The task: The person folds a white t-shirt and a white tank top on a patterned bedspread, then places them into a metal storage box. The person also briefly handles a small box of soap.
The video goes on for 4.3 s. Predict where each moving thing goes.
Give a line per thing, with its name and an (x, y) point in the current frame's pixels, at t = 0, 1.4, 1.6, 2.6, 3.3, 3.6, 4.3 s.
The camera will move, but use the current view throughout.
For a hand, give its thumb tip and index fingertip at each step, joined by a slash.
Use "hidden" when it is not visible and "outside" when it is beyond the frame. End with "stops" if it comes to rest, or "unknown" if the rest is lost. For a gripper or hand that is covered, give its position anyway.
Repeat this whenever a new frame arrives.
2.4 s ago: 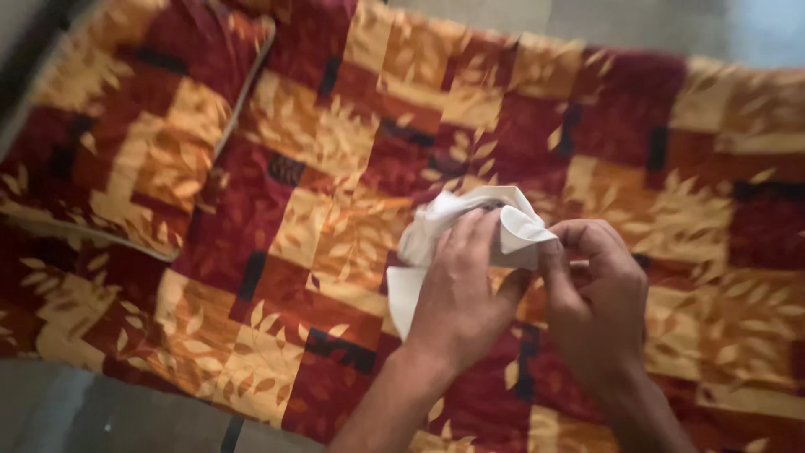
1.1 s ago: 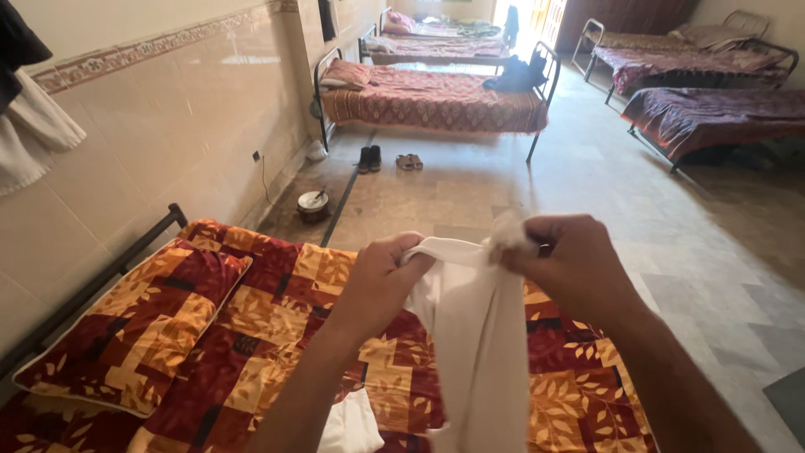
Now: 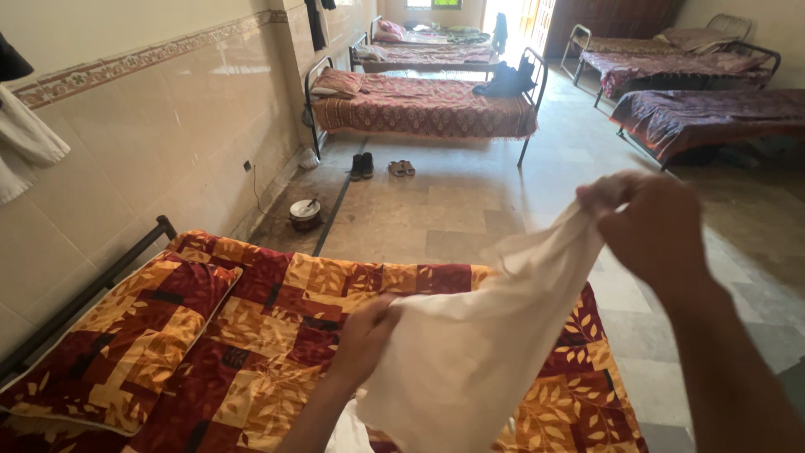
white t-shirt: (465, 346) (405, 274) (415, 245) (394, 346) (409, 311) (401, 316) outside
left hand: (398, 309)/(400, 310) (319, 225)/(321, 217) (329, 198)/(333, 190) (309, 423)/(318, 420) (348, 317)/(318, 297) (333, 341)/(295, 348) outside/(282, 443)
right hand: (589, 198)/(597, 194) (518, 271)/(517, 279) (529, 240)/(529, 238) (500, 398)/(494, 392) (482, 308)/(500, 301) (469, 336)/(482, 339) outside/(541, 452)

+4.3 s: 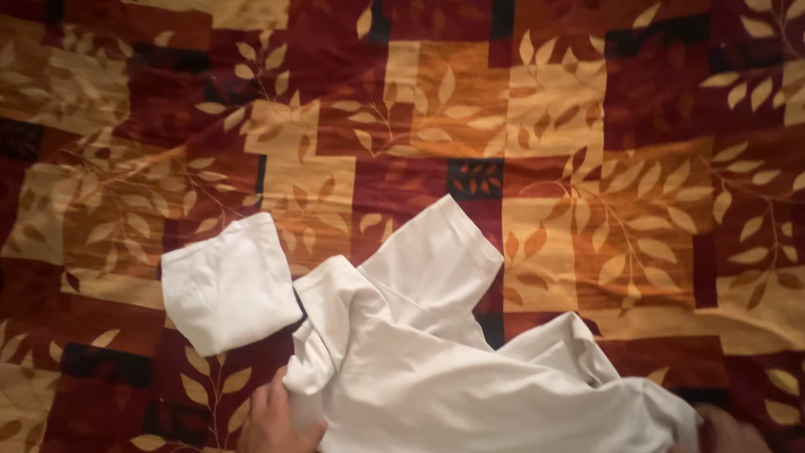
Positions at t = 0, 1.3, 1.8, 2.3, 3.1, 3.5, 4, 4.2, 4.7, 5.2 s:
white t-shirt: (472, 390) (536, 404) (498, 393) (494, 379) (495, 397) (503, 404) (508, 414) (503, 408) (460, 328) (410, 140)
left hand: (321, 415)/(286, 352) (408, 358)/(398, 323) (428, 360)/(435, 341) (385, 375)/(376, 361) (480, 318)/(478, 297) (483, 266)/(484, 251) (492, 319)/(507, 267) (485, 333)/(496, 306) (443, 285)/(459, 272) (251, 65)/(264, 52)
right hand: (673, 442)/(690, 409) (415, 389)/(409, 355) (521, 375)/(536, 324) (506, 405)/(516, 386) (492, 360)/(499, 341) (526, 333)/(557, 313) (506, 311)/(522, 309) (507, 320)/(519, 303) (491, 377)/(488, 348) (633, 220)/(633, 200)

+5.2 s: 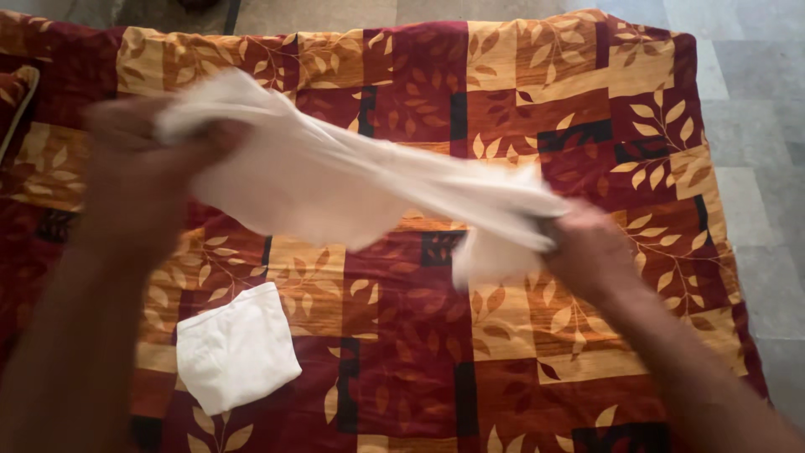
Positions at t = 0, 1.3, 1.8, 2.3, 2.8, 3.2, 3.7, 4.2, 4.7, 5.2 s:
white t-shirt: (365, 182) (416, 326) (440, 345) (463, 360) (463, 365) (495, 391) (489, 382) (458, 367) (489, 362) (531, 353)
left hand: (238, 135)/(247, 124) (470, 378)/(479, 350) (467, 438)/(474, 429) (557, 362)/(554, 345) (596, 406)/(606, 395) (564, 351)/(564, 327) (596, 296)/(589, 264) outside (462, 383)/(458, 363) (456, 383)/(451, 375)
right hand: (548, 235)/(546, 220) (570, 315)/(615, 255) (574, 349)/(555, 345) (675, 412)/(660, 395) (645, 438)/(631, 425) outside/(670, 447) outside outside (556, 375)/(557, 386) (780, 283)/(774, 280)

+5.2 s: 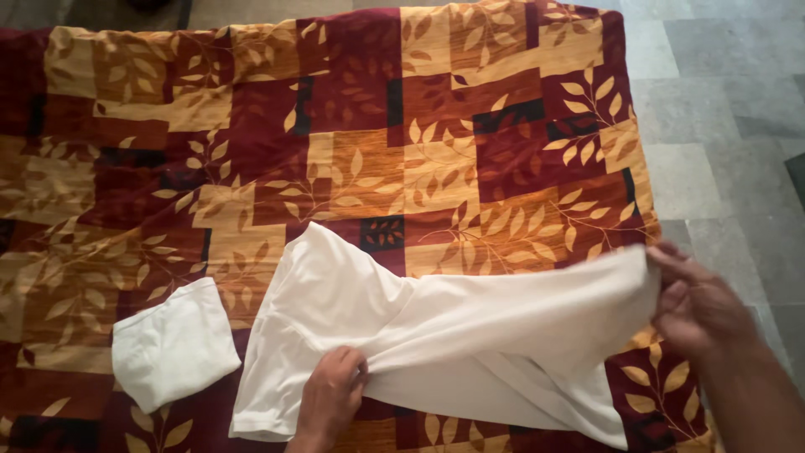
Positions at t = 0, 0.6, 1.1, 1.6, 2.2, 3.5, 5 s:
white t-shirt: (428, 340) (424, 346) (406, 353) (441, 371) (421, 347) (387, 346) (419, 407)
left hand: (364, 376)/(358, 368) (356, 378)/(347, 378) (523, 319)/(505, 282) (572, 233)/(575, 234) (510, 152)/(519, 150) (386, 383)/(392, 379) outside
right hand: (646, 255)/(644, 253) (548, 321)/(554, 313) (549, 262)/(540, 263) (516, 327)/(514, 302) outside/(574, 443) (558, 394)/(565, 376) (609, 389)/(603, 382)

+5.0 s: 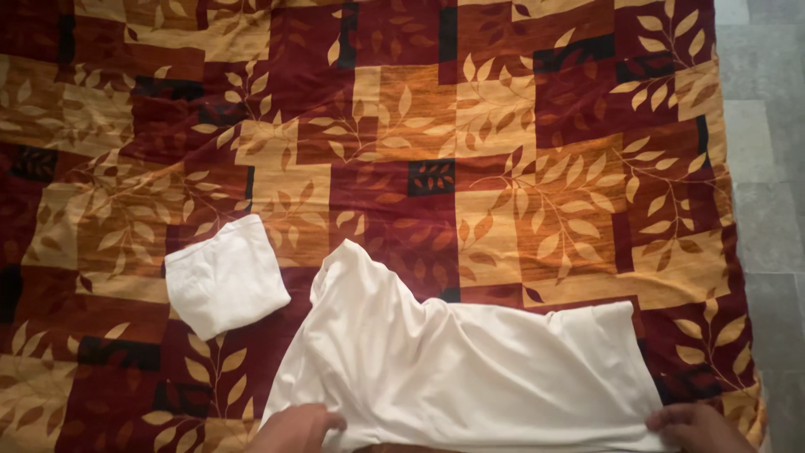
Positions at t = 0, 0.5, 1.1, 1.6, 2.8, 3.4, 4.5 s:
white t-shirt: (459, 371) (452, 367) (474, 323) (465, 308) (494, 268) (462, 213) (454, 191)
left hand: (327, 432)/(337, 421) (354, 274)/(355, 238) (328, 218)/(317, 199) (395, 378)/(387, 366) (408, 44)/(406, 42) (317, 252)/(278, 231) (289, 350)/(287, 331)
right hand: (659, 421)/(653, 412) (577, 347)/(581, 311) (682, 337)/(706, 334) (482, 373)/(485, 357) (722, 205)/(733, 198) (574, 288)/(633, 277) (457, 333)/(469, 332)

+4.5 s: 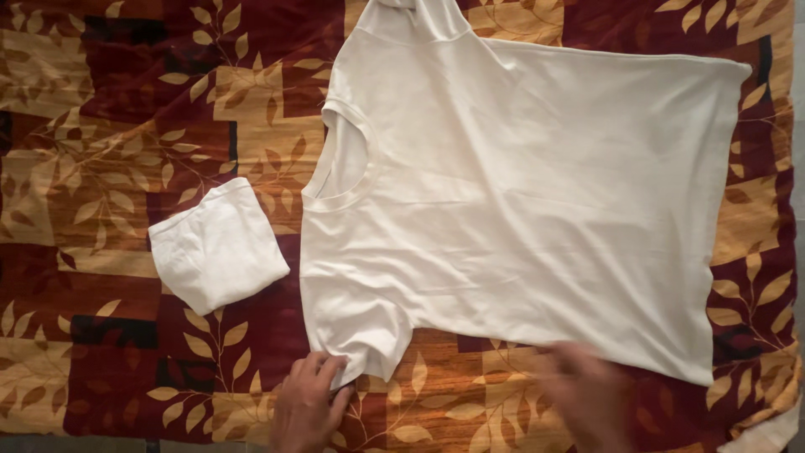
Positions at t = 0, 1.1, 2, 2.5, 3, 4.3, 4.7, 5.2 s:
white t-shirt: (516, 195) (605, 226) (557, 199) (518, 230) (482, 245) (479, 243) (496, 265) (477, 278)
left hand: (343, 387)/(339, 365) (355, 379)/(369, 375) (449, 158)/(464, 136) (511, 142)/(548, 120) (503, 128)/(541, 97) (365, 115)/(365, 94) (337, 211)/(351, 188) (300, 347)/(335, 336)
right hand: (537, 363)/(547, 358) (447, 401)/(454, 388) (623, 232)/(646, 204) (574, 169)/(596, 125) (585, 169)/(623, 122) (657, 179)/(669, 180) (670, 258)/(657, 238) (621, 372)/(597, 349)

